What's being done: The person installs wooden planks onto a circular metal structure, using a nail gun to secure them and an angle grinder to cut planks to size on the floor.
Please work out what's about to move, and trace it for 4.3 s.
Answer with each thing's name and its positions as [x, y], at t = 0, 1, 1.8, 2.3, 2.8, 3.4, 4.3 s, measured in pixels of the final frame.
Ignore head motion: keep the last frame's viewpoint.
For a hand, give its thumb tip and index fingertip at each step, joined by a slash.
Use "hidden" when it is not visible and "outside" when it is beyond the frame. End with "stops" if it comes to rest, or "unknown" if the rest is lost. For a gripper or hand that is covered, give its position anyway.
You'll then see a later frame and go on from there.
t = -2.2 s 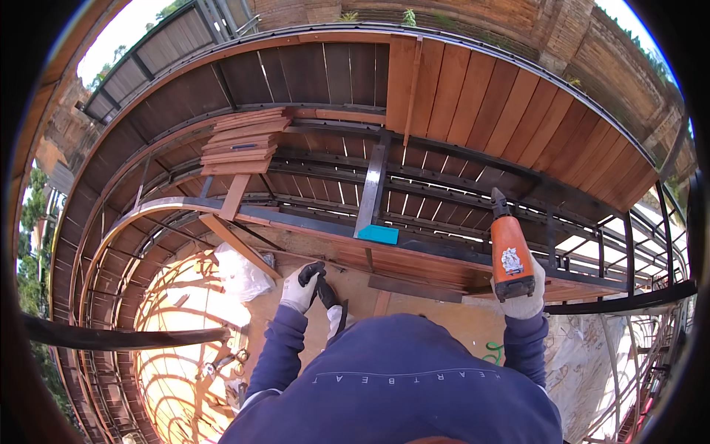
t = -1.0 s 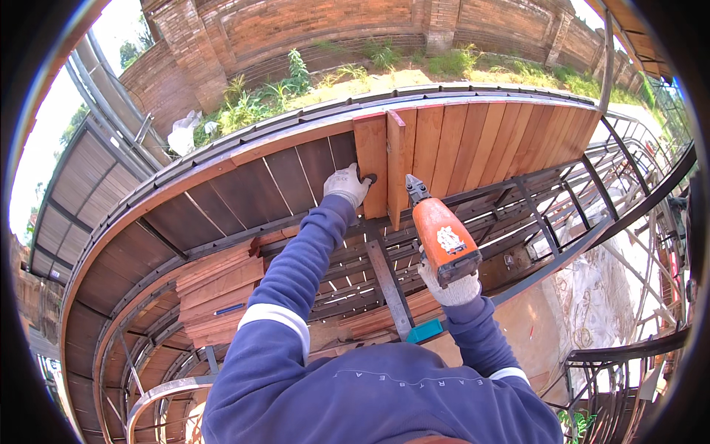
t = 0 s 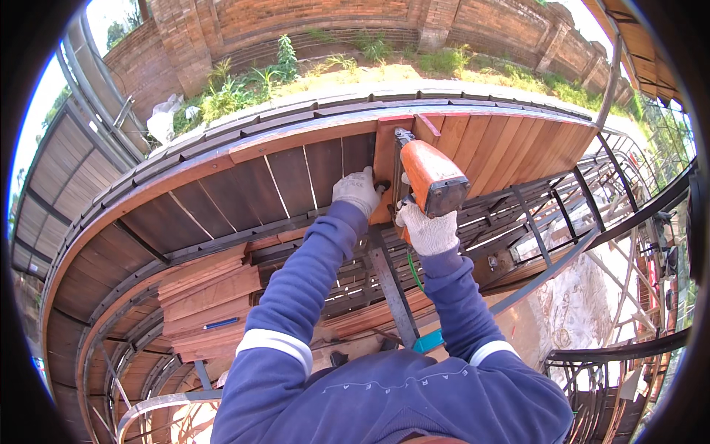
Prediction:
orange nail gun: [429, 175] [383, 250] [418, 281] [511, 317] [507, 301] [502, 283] [502, 288]
short reddish wooden plank: [425, 130] [425, 130] [425, 130] [408, 177] [412, 181] [361, 269] [364, 322]
left hand: [383, 186]/[367, 177] [381, 184]/[363, 174] [376, 180]/[361, 175] [406, 181]/[376, 169] [407, 174]/[381, 179] [319, 258]/[314, 252] [322, 308]/[311, 300]
right hand: [398, 213]/[403, 201] [390, 267]/[392, 239] [428, 294]/[434, 261] [507, 330]/[522, 312] [510, 314]/[519, 294] [493, 300]/[512, 274] [492, 309]/[507, 284]

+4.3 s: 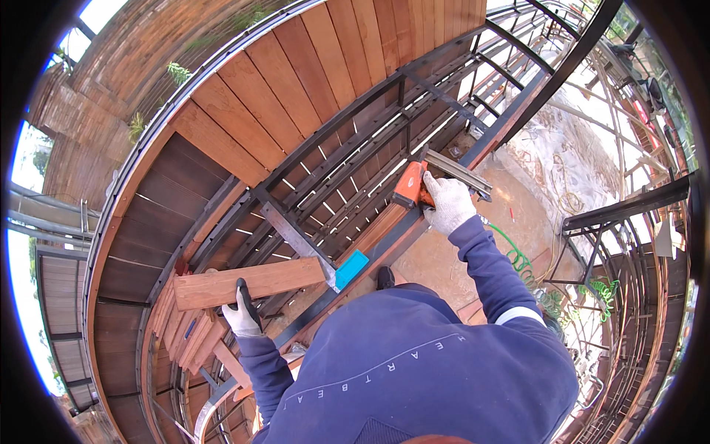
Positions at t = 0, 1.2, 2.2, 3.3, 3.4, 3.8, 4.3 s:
orange nail gun: [424, 182] [464, 136] [454, 119] [468, 128] stops
short reddish wooden plank: [251, 283] [250, 298] [253, 308] [343, 229] [345, 226] [353, 225] [352, 233]
left hand: [238, 283]/[234, 280] [235, 300]/[230, 296] [243, 313]/[238, 308] [316, 298]/[317, 296] [314, 298]/[312, 294] [302, 314]/[298, 309] [252, 365]/[247, 359]
right hand: [428, 208]/[430, 175] [468, 162]/[468, 137] [460, 141]/[473, 112] [393, 238]/[367, 205] [394, 237]/[369, 204] [384, 216]/[365, 183] [309, 302]/[281, 287]

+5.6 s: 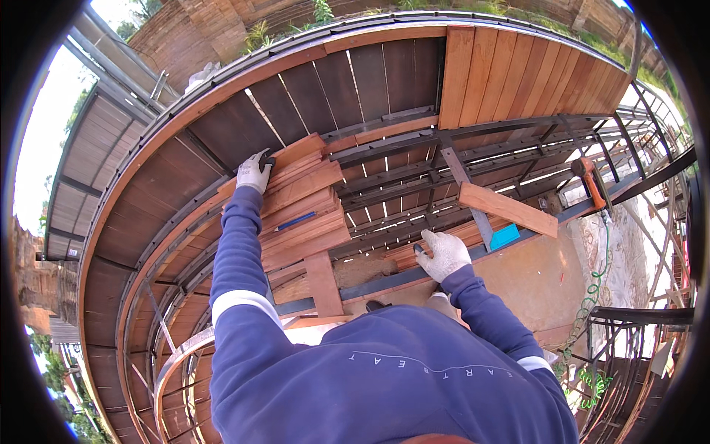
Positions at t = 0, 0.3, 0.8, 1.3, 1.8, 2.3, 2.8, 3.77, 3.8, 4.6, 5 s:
short reddish wooden plank: [277, 162] [280, 133] [384, 76] [406, 81] [409, 80] [409, 79] [411, 79] [427, 78] stops
left hand: [267, 162]/[266, 150] [256, 154]/[256, 136] [374, 89]/[375, 74] [396, 87]/[396, 76] [399, 85]/[394, 74] [399, 84]/[393, 74] [404, 85]/[391, 74] [414, 39]/[403, 20] [415, 39]/[404, 20] [405, 30]/[392, 20] [416, 30]/[398, 18]
right hand: [420, 252]/[430, 242] [419, 252]/[429, 243] [416, 256]/[424, 246] [414, 257]/[423, 253] [413, 262]/[420, 255] [413, 264]/[418, 256] [414, 269]/[416, 260] [414, 268]/[418, 261] [414, 268]/[419, 261] [414, 271]/[416, 260] [417, 266]/[420, 253]

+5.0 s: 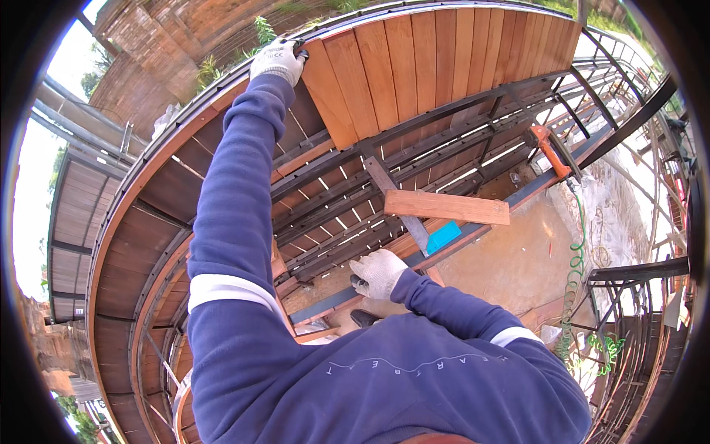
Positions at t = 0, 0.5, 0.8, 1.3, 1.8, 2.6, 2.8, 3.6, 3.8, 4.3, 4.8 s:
short reddish wooden plank: [328, 95] [296, 119] [254, 280] [357, 421] [396, 435] outside outside [397, 431] [396, 425] [398, 431] [398, 431]
angle grinder: hidden hidden hidden [348, 433] [348, 433] [348, 433] [348, 433] [348, 433] [345, 433] [352, 437] outside
left hand: [305, 52]/[289, 43] [260, 116]/[250, 105] [222, 371]/[217, 365] outside outside outside outside unknown
right hand: [358, 283]/[360, 268] [356, 293]/[356, 281] [362, 293]/[360, 281] [360, 255]/[350, 248] [354, 407]/[346, 407] outside outside [351, 421]/[338, 421] [352, 422]/[340, 424] [354, 428]/[353, 428] [363, 439]/[361, 443]

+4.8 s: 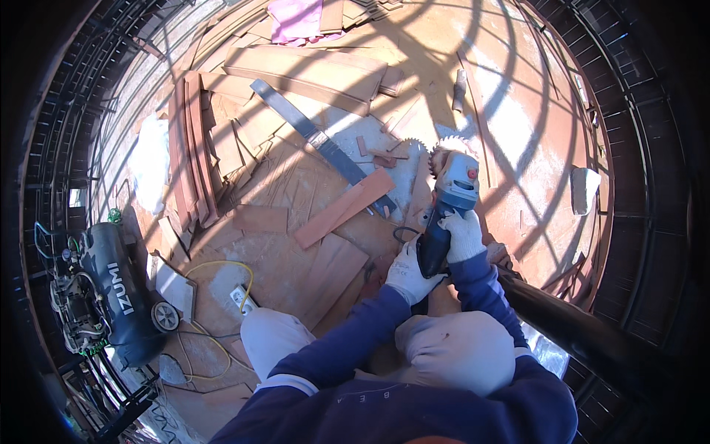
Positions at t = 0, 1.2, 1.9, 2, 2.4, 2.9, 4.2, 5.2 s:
short reddish wooden plank: [344, 208] [344, 208] [361, 222] [361, 223] [360, 225] stops
angle grinder: [449, 204] [441, 204] [452, 205] [452, 205] [443, 201] [434, 189] [427, 187] [433, 182]
left hand: [443, 272]/[426, 239] [451, 263]/[431, 240] [366, 238]/[356, 210] [367, 239]/[357, 212] [371, 240]/[359, 210] [375, 240]/[362, 211] stops
right hand: [441, 219]/[441, 193] [441, 212]/[442, 202] [453, 217]/[457, 208] [452, 216]/[457, 208] [445, 209]/[447, 201] [438, 193]/[437, 184] [433, 189]/[433, 182] [441, 185]/[441, 176]

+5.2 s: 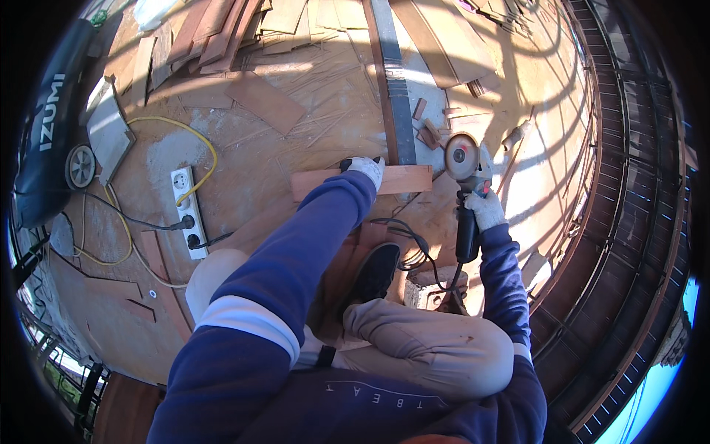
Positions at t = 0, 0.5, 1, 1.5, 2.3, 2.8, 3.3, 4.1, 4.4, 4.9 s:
short reddish wooden plank: [363, 181] [362, 181] [361, 181] [365, 179] [372, 181] [375, 181] [376, 176] [388, 180] [390, 179] [404, 193]
angle grinder: [469, 195] [460, 193] [460, 195] [475, 200] [467, 219] [470, 210] [465, 213] [465, 210] [466, 211] [499, 230]
left hand: [370, 200]/[371, 164] [370, 199]/[372, 163] [369, 200]/[372, 162] [368, 198]/[370, 160] [438, 268]/[430, 241] [396, 211]/[394, 168] [365, 198]/[358, 157] [380, 211]/[362, 167] [384, 210]/[365, 165] [401, 233]/[374, 189]
right hand: [467, 200]/[469, 191] [454, 197]/[454, 188] [452, 196]/[452, 186] [477, 202]/[473, 191] [480, 227]/[459, 212] [454, 214]/[460, 215] [449, 216]/[456, 218] [442, 218]/[465, 223] [443, 216]/[464, 225] [466, 241]/[505, 239]

